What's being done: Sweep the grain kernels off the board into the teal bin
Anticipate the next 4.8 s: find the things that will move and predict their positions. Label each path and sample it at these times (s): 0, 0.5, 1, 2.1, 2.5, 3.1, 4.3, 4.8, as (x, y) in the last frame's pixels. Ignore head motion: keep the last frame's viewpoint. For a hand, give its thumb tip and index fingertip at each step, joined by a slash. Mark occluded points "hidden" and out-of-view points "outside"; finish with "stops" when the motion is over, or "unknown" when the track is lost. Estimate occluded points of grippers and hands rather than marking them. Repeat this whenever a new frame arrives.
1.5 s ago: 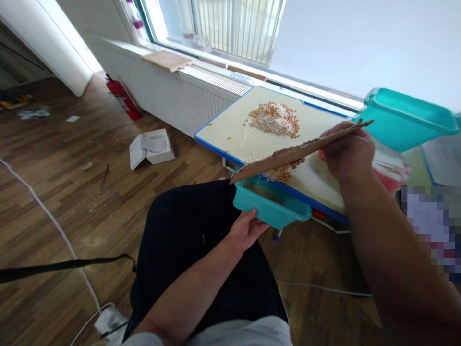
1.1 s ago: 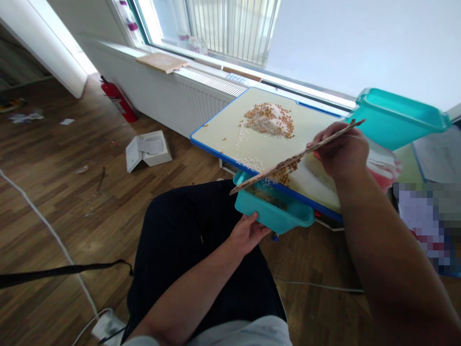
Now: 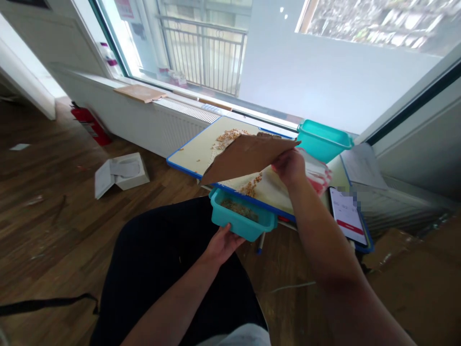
brown cardboard sheet: (249, 157) (247, 148) (271, 159) (282, 185) (280, 191) (268, 195) (255, 195) (243, 194)
teal plastic bin: (241, 215) (240, 217) (245, 214) (241, 211) (237, 209) (240, 210) (232, 206) (226, 203)
small batch of grain kernels: (249, 186) (249, 186) (249, 186) (249, 186) (251, 188) (250, 190) (241, 190) (232, 188)
left hand: (231, 222)/(233, 215) (230, 223)/(232, 215) (238, 226)/(239, 213) (231, 218)/(234, 211) (229, 216)/(231, 209) (230, 218)/(231, 210) (222, 213)/(227, 207) (216, 211)/(221, 204)
right hand: (280, 155)/(285, 152) (282, 157)/(286, 151) (299, 178)/(303, 170) (307, 208)/(306, 196) (303, 216)/(304, 202) (293, 224)/(292, 205) (273, 229)/(273, 210) (260, 228)/(261, 208)

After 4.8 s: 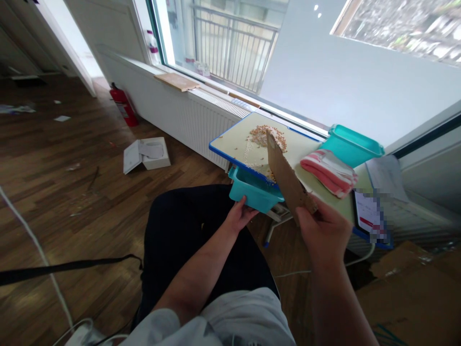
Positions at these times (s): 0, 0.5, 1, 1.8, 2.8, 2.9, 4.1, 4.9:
brown cardboard sheet: (287, 179) (276, 175) (263, 173) (244, 166) (233, 98) (228, 99) (229, 134) (239, 139)
teal plastic bin: (254, 190) (248, 187) (241, 184) (231, 177) (223, 171) (222, 170) (223, 172) (232, 178)
small batch of grain kernels: (269, 175) (257, 170) hidden hidden hidden hidden hidden hidden
left hand: (246, 195)/(247, 191) (240, 192)/(240, 188) (233, 188)/(234, 184) (226, 182)/(226, 179) (212, 176)/(215, 174) (211, 175)/(215, 174) (210, 176)/(216, 175) (221, 182)/(226, 181)
right hand: (301, 207)/(301, 192) (288, 201)/(290, 187) (274, 196)/(278, 181) (256, 188)/(255, 175) (255, 110)/(258, 107) (250, 109)/(253, 106) (245, 131)/(246, 126) (259, 132)/(256, 127)

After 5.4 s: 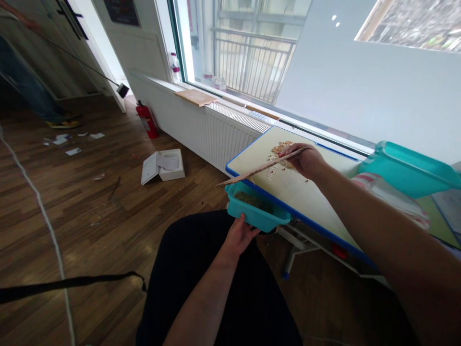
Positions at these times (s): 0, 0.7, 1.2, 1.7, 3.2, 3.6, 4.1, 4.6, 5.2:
brown cardboard sheet: (263, 167) (274, 177) (281, 187) (299, 201) (335, 237) (354, 215) (429, 249) (396, 238) (388, 249)
teal plastic bin: (256, 208) (264, 214) (269, 220) (278, 226) (312, 252) stops
left hand: (244, 211)/(248, 206) (252, 216)/(256, 212) (258, 221)/(262, 216) (266, 228)/(270, 223) (294, 249)/(301, 243) (292, 248)/(300, 244) (293, 249)/(298, 242) stops
right hand: (291, 154)/(291, 153) (304, 162)/(305, 162) (318, 172)/(317, 170) (342, 188)/(340, 186) (396, 234)/(399, 231) (421, 226)/(435, 224) outside (458, 297)/(444, 273) (447, 317)/(431, 286)

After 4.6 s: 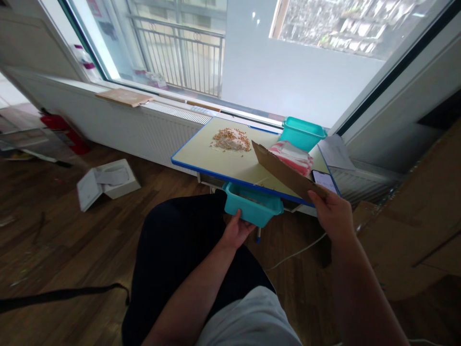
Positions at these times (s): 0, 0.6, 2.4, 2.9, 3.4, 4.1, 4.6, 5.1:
brown cardboard sheet: (287, 174) (279, 180) (279, 201) (275, 193) (280, 199) (290, 201) (277, 194) (279, 195)
teal plastic bin: (252, 204) (254, 204) (236, 197) stops
left hand: (239, 208)/(244, 204) (240, 209)/(246, 205) (226, 202)/(228, 197) (229, 204)/(231, 199) (227, 204)/(231, 199) stops
right hand: (310, 193)/(308, 184) (301, 202)/(299, 192) (312, 228)/(307, 212) (305, 218)/(301, 205) (314, 225)/(309, 211) (324, 228)/(318, 214) (307, 212)/(302, 202) (309, 216)/(305, 205)

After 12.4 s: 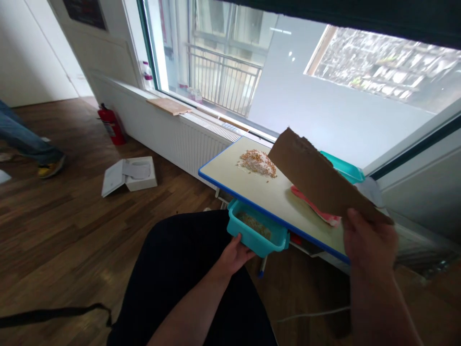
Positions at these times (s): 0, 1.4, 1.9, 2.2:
brown cardboard sheet: (321, 180) (305, 181) (300, 180) (295, 177)
teal plastic bin: (257, 229) (234, 215) stops
left hand: (241, 230)/(249, 226) (221, 223)/(230, 213) stops
right hand: (351, 215)/(357, 212) (315, 195)/(318, 198) (309, 193)/(314, 192) (303, 189)/(308, 191)

